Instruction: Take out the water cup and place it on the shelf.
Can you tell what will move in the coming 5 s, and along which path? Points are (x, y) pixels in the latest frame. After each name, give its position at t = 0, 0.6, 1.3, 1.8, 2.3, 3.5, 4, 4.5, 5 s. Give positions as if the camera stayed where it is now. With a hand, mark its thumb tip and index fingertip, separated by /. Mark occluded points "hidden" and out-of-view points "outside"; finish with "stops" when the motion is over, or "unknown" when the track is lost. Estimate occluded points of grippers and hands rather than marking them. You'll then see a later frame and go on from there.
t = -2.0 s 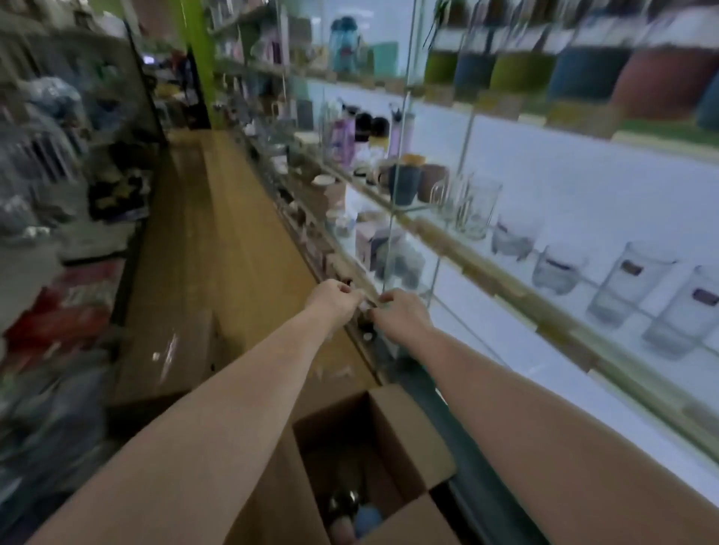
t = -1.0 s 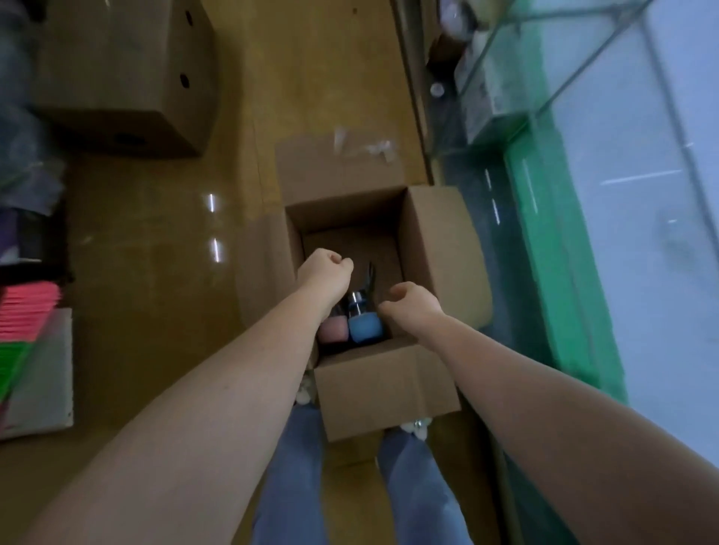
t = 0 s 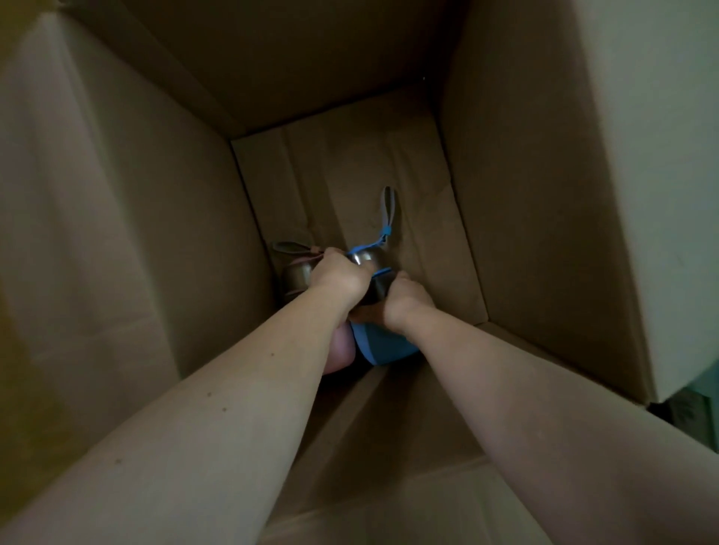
glass bottle with blue sleeve and steel lid: (380, 309) (342, 126) hidden hidden hidden hidden hidden hidden hidden
left hand: (370, 255)/(342, 251) outside unknown
right hand: (344, 311)/(388, 279) (270, 223)/(423, 6) unknown

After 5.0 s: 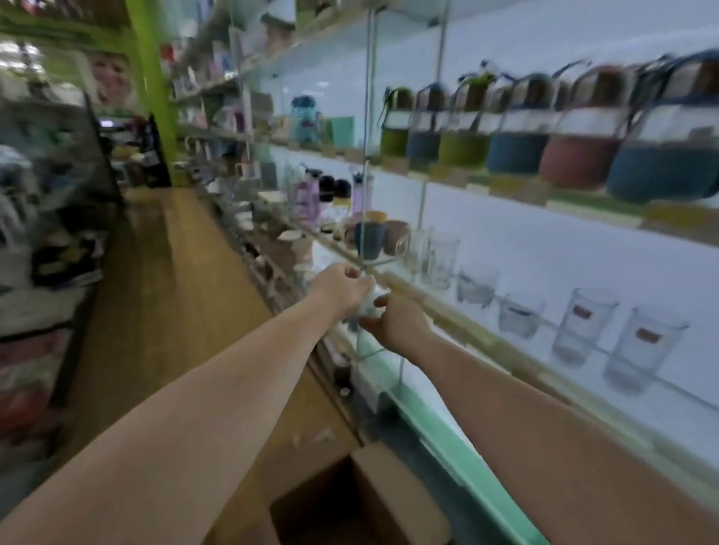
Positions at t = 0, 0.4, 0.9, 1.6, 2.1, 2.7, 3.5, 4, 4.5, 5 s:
glass bottle with pink sleeve and steel lid: hidden outside outside outside outside outside (291, 309) (366, 173) (659, 77) outside
left hand: (371, 272)/(357, 276) (337, 424)/(330, 432) (329, 480)/(325, 490) outside outside (327, 530)/(305, 535) (305, 282)/(269, 272) (399, 128)/(344, 110) outside outside
right hand: (361, 313)/(372, 304) (351, 464)/(363, 449) (348, 514)/(354, 503) outside outside outside (268, 326)/(299, 301) (343, 175)/(383, 171) (694, 87)/(702, 61) outside

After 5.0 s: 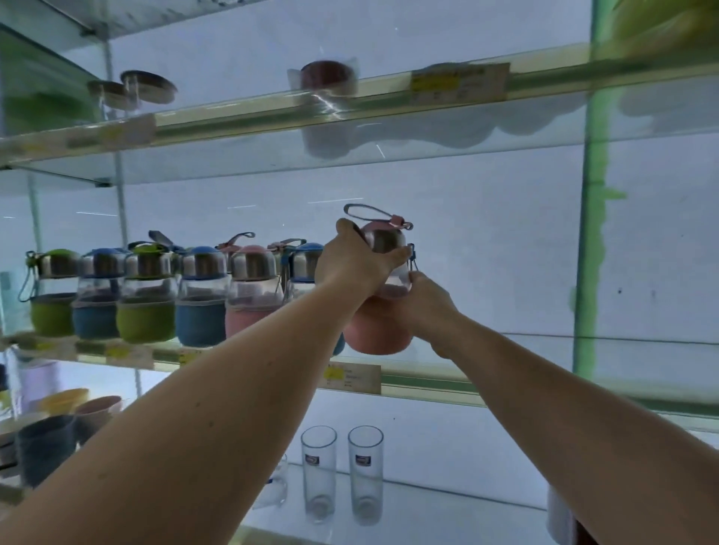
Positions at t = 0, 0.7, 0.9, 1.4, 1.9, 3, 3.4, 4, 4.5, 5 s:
glass bottle with pink sleeve and steel lid: (380, 290) (381, 305) (380, 305) (383, 305) (373, 304) (381, 304) stops
left hand: (408, 245)/(358, 234) (405, 273)/(352, 247) (386, 287)/(348, 255) (311, 300)/(289, 269) (261, 284)/(237, 257) (204, 291)/(180, 257) (213, 314)/(182, 272) (148, 313)/(127, 272) (104, 297)/(80, 263) (91, 323)/(92, 276)
right hand: (362, 286)/(393, 276) (377, 311)/(406, 292) (353, 314)/(392, 301) (341, 315)/(395, 280) (324, 288)/(363, 236) (215, 291)/(234, 248) (231, 321)/(247, 266) (183, 312)/(183, 262) (105, 292)/(118, 253) (123, 307)/(134, 271)

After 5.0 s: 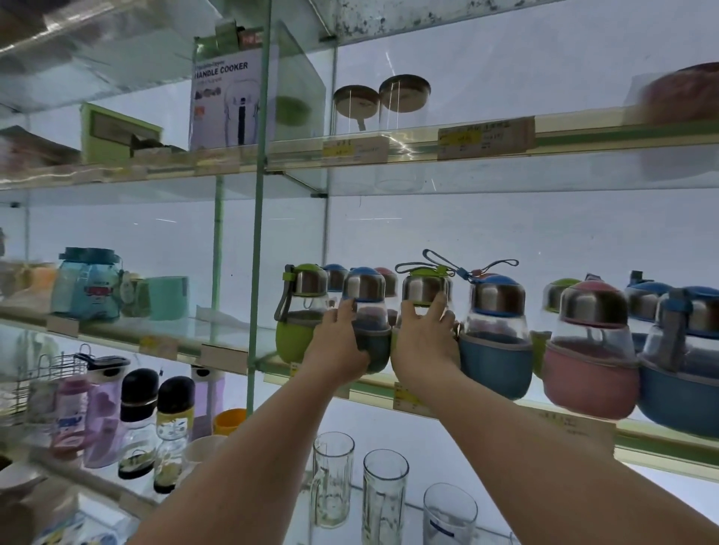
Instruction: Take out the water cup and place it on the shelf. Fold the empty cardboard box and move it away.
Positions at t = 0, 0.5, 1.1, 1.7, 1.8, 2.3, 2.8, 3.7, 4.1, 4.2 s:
left hand: (365, 355)/(353, 298) (339, 347)/(321, 306) (397, 348)/(385, 314) (521, 410)/(483, 360) (536, 446)/(492, 394) outside outside outside outside outside
right hand: (409, 340)/(408, 296) (343, 362)/(336, 304) (408, 349)/(404, 300) (541, 432)/(522, 381) (557, 474)/(530, 416) outside outside outside outside outside

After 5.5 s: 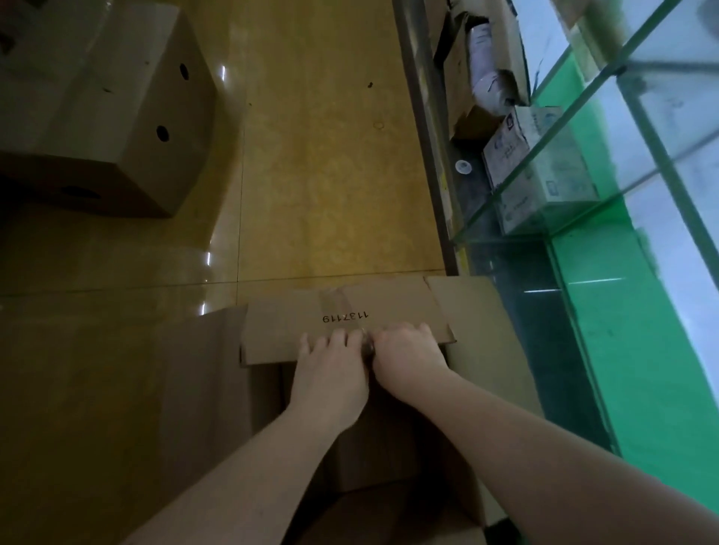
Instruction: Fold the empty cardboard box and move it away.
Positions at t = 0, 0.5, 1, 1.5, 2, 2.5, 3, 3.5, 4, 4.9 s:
brown cardboard box printed 1137119: (365, 416) (361, 428) (359, 424) (357, 436) (357, 436) (356, 434) (355, 444) (355, 439) (356, 405) (355, 409)
left hand: (362, 354)/(363, 323) (351, 378)/(352, 324) (352, 388)/(355, 344) (386, 472)/(382, 419) outside outside outside outside/(407, 541) (361, 514)/(364, 455) (315, 485)/(296, 437)
right hand: (376, 351)/(373, 343) (370, 370)/(358, 316) (369, 375)/(359, 330) (387, 444)/(381, 405) outside outside outside outside (371, 509)/(372, 457) (343, 475)/(354, 425)

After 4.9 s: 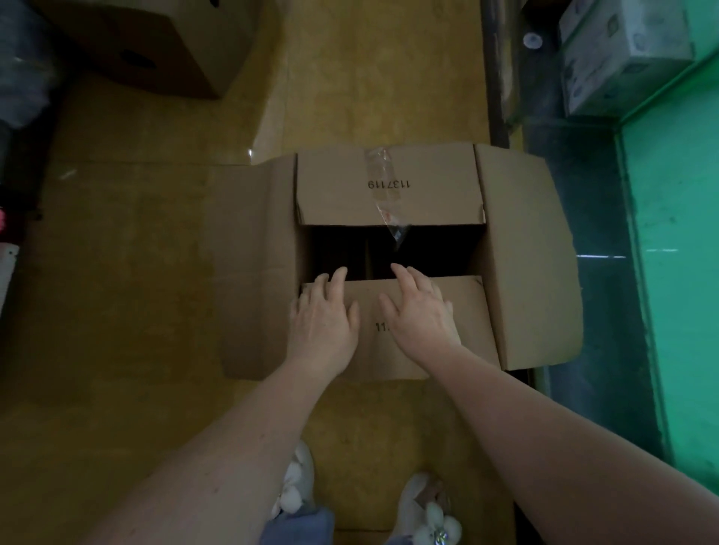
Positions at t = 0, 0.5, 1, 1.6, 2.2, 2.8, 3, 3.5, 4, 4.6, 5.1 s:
brown cardboard box printed 1137119: (393, 256) (393, 256) (388, 264) (390, 247) (412, 261) (390, 268) (389, 271) (395, 264) (400, 268) (420, 250) (375, 265)
left hand: (354, 297)/(339, 260) (242, 276)/(227, 252) (220, 265)/(225, 265) (309, 222)/(319, 205) (404, 262)/(395, 221) (376, 274)/(376, 234) (371, 275)/(377, 235) (474, 269)/(470, 231) (540, 281)/(564, 242) (568, 243)/(580, 199) (396, 254)/(397, 210)
right hand: (380, 290)/(392, 258) (261, 280)/(276, 248) (225, 263)/(230, 241) (315, 220)/(323, 189) (403, 250)/(394, 218) (382, 256)/(379, 229) (397, 253)/(395, 226) (490, 256)/(496, 235) (561, 272)/(568, 258) (581, 224)/(574, 222) (406, 239)/(398, 225)

